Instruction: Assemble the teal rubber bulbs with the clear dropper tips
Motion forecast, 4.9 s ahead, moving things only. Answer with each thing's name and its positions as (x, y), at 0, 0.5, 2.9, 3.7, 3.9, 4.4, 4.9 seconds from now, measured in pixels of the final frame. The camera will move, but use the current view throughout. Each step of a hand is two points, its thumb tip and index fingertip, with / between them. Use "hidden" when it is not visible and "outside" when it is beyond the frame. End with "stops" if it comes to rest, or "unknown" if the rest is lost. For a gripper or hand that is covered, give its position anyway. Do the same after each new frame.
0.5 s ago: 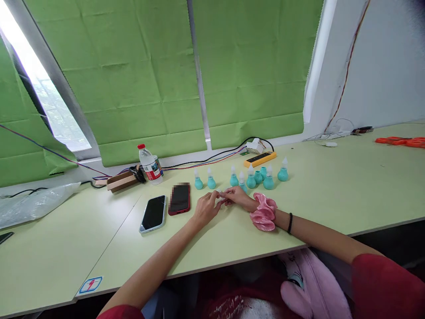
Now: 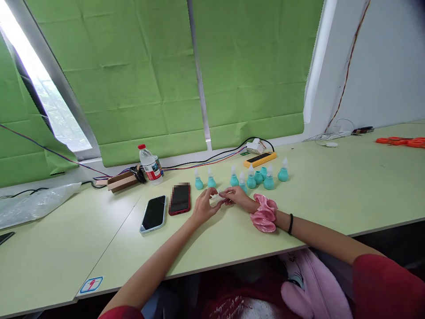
teal rubber bulb: (258, 178) (258, 178) (233, 152) (222, 191) stops
teal rubber bulb: (263, 173) (263, 173) hidden (233, 201) (232, 199) (226, 201) (228, 201)
left hand: (221, 202)/(218, 195) (219, 197)/(219, 198) (214, 196)/(213, 197) (214, 195)/(214, 198) (215, 198)/(213, 195) (215, 200)/(215, 195) (214, 201)/(216, 196)
right hand: (220, 194)/(220, 197) (220, 200)/(219, 195) (235, 157)/(232, 154) (233, 198)/(223, 187) (233, 202)/(231, 189) (226, 208)/(221, 197) (229, 207)/(224, 199)

